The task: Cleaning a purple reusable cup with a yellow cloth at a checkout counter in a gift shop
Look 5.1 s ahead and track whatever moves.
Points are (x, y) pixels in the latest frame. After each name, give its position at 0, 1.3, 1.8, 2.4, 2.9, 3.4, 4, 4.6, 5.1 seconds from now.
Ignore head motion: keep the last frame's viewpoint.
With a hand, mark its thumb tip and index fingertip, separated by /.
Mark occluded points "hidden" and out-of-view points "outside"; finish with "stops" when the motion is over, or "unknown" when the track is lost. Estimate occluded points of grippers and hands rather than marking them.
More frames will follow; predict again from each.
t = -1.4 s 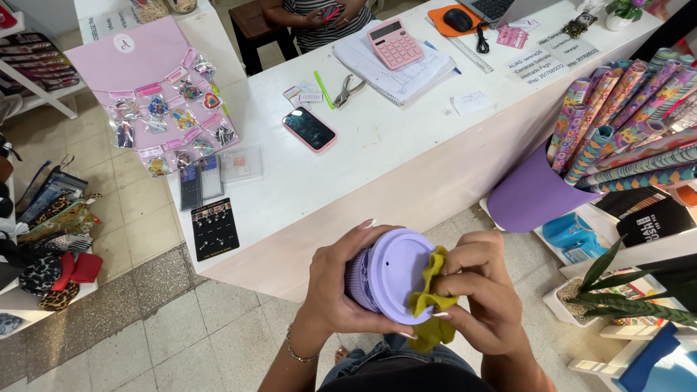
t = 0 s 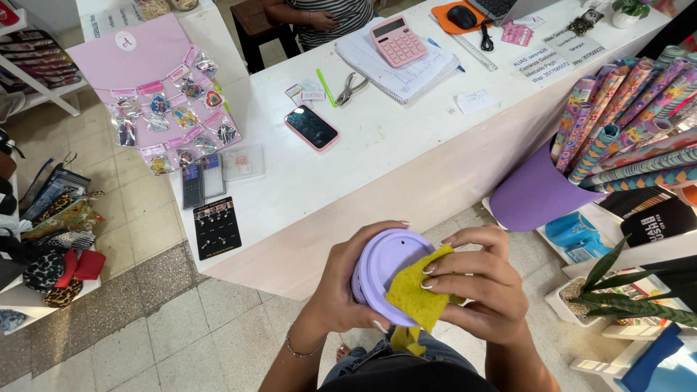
purple reusable cup with lid: (394, 277) (389, 278) (390, 274) (386, 280) (385, 261) (387, 275) (392, 264) (386, 273) (386, 272)
left hand: (386, 329)/(401, 225) (374, 325)/(397, 225) (394, 325)/(391, 221) (364, 300)/(403, 227) (404, 305)/(378, 203) (392, 324)/(384, 209) (417, 323)/(380, 221) (397, 336)/(375, 218) (382, 307)/(380, 211)
right hand: (435, 312)/(429, 284) (425, 310)/(420, 288) (410, 312)/(402, 284) (434, 311)/(421, 285) (419, 292)/(414, 271) (410, 314)/(438, 286) (417, 302)/(423, 282) (397, 318)/(406, 275) (439, 337)/(414, 277)

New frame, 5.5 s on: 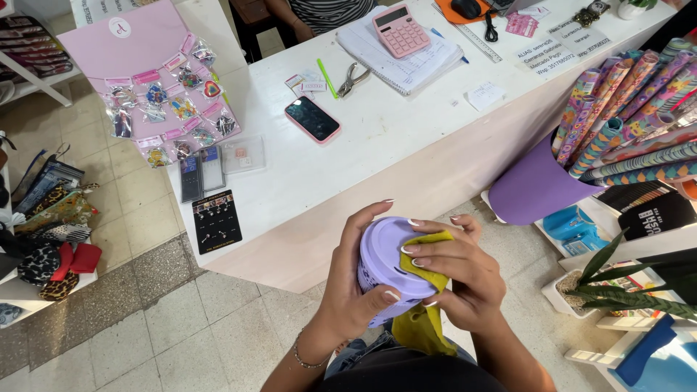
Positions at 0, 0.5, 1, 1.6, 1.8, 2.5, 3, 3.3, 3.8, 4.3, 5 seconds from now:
purple reusable cup with lid: (395, 267) (402, 257) (389, 283) (392, 258) (392, 266) (390, 292) (395, 277) (394, 269) (389, 266) (396, 280) (362, 256)
yellow cloth: (425, 283) (425, 287) (414, 291) (412, 292) (409, 292) (421, 305) (418, 296) (417, 289) (415, 292) (414, 276) (391, 268)
left hand: (394, 293)/(390, 207) (407, 288)/(393, 205) (361, 300)/(393, 213) (411, 312)/(375, 199) (397, 324)/(380, 203) (392, 353)/(388, 211) (398, 331)/(389, 208) (412, 322)/(380, 204) (403, 328)/(372, 199) (392, 326)/(385, 214) (362, 295)/(341, 214)
right hand: (428, 303)/(421, 267) (408, 302)/(425, 271) (418, 334)/(409, 284) (421, 291)/(415, 282) (414, 305)/(407, 281) (430, 312)/(417, 295) (429, 318)/(408, 290) (426, 313)/(404, 285) (438, 308)/(410, 292) (444, 296)/(417, 265) (406, 313)/(406, 261)

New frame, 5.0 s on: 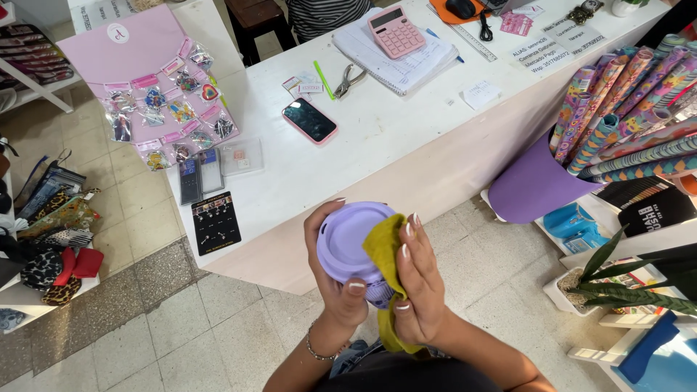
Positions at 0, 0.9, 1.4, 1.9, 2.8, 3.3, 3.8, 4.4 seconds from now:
purple reusable cup with lid: (359, 248) (398, 268) (409, 284) (394, 275) (385, 261) (395, 266) (386, 289) (383, 261)
yellow cloth: (389, 261) (406, 285) (412, 308) (419, 277) (416, 288) (410, 293) (406, 307) (405, 290)
left hand: (359, 286)/(338, 209) (402, 310)/(393, 215) (418, 339)/(404, 216) (418, 336)/(344, 229) (396, 310)/(362, 192) (420, 319)/(384, 209) (376, 342)/(390, 212) (418, 320)/(361, 215)
right hand: (405, 306)/(403, 254) (445, 294)/(403, 275) (433, 309)/(404, 290) (433, 314)/(423, 269) (424, 304)/(415, 289) (426, 308)/(421, 301) (426, 332)/(416, 321) (424, 299)/(404, 279)

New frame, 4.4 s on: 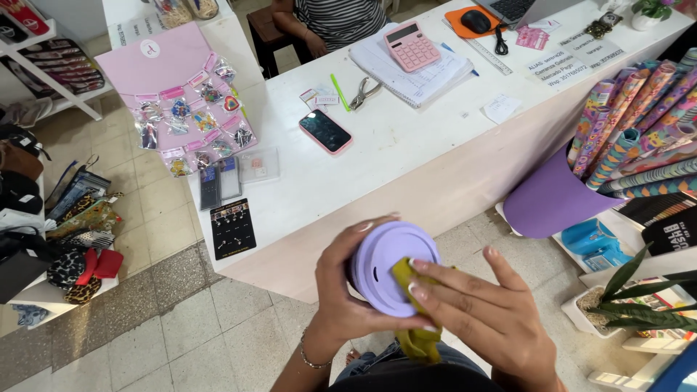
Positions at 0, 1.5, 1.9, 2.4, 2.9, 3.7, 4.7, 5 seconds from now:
purple reusable cup with lid: (393, 270) (407, 263) (408, 292) (414, 277) (377, 229) (387, 250) (397, 274) (390, 257)
yellow cloth: (415, 299) (421, 309) (431, 331) (422, 320) (397, 320) (425, 289) (456, 294) (437, 306)
left hand: (427, 330)/(373, 224) (430, 325)/(391, 208) (413, 368)/(379, 237) (436, 352)/(381, 237) (345, 239)/(357, 186) (355, 272)/(375, 202) (344, 290)/(381, 240) (335, 265)/(382, 215)
right hand: (434, 309)/(414, 289) (432, 302)/(433, 286) (442, 323)/(441, 313) (442, 319)/(435, 308) (395, 313)/(414, 263) (402, 307)/(416, 225) (406, 317)/(437, 229) (424, 303)/(439, 233)

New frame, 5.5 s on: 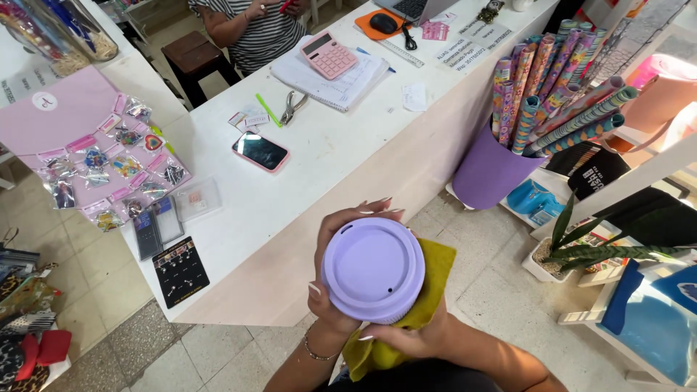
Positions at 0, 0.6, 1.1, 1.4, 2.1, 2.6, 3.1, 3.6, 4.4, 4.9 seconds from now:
purple reusable cup with lid: (372, 270) (362, 248) (347, 236) (356, 245) (340, 240) (363, 249) (362, 243) (330, 236) (388, 254) (379, 262)
yellow cloth: (425, 296) (414, 260) (394, 284) (398, 277) (387, 291) (409, 292) (390, 318) (357, 260) (402, 310) (404, 285)
left hand: (317, 282)/(364, 218) (388, 287)/(306, 189) (309, 231)/(299, 193) (357, 261)/(316, 196) (330, 260)/(306, 206) (357, 273)/(329, 218) (361, 275)/(331, 205) (306, 239)/(305, 209) (408, 278)/(380, 204) (403, 306)/(341, 186)
right hand: (371, 332)/(413, 241) (367, 290)/(389, 223) (376, 297)/(387, 239) (403, 255)/(369, 216) (387, 276)/(381, 213) (417, 239)/(420, 227) (392, 292)/(385, 231) (373, 337)/(363, 253) (433, 271)/(456, 240) (424, 258)/(412, 252)

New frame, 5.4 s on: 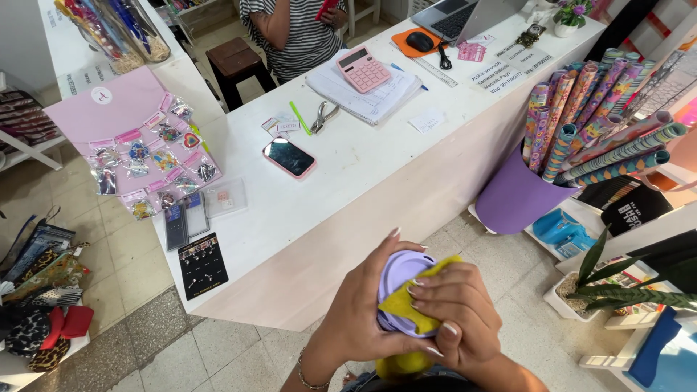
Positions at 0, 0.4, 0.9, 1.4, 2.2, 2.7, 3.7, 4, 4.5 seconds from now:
purple reusable cup with lid: (409, 292) (403, 280) (389, 265) (337, 255) (360, 264) (366, 276) (389, 320) (324, 292) (348, 263)
yellow cloth: (414, 303) (409, 294) (402, 285) (361, 274) (378, 271) (364, 294) (433, 331) (378, 313) (393, 302)
left hand: (431, 349)/(394, 230) (431, 332)/(396, 229) (406, 316)/(360, 204) (366, 303)/(288, 198) (387, 310)/(337, 200) (362, 335)/(354, 204) (389, 385)/(335, 257) (309, 360)/(269, 255) (304, 279)/(333, 221)
right hand: (447, 328)/(416, 306) (440, 314)/(401, 289) (415, 300)/(433, 209) (375, 294)/(376, 232) (382, 315)/(371, 253) (362, 338)/(364, 296) (416, 380)/(433, 348) (362, 348)/(382, 267) (393, 302)/(380, 261)

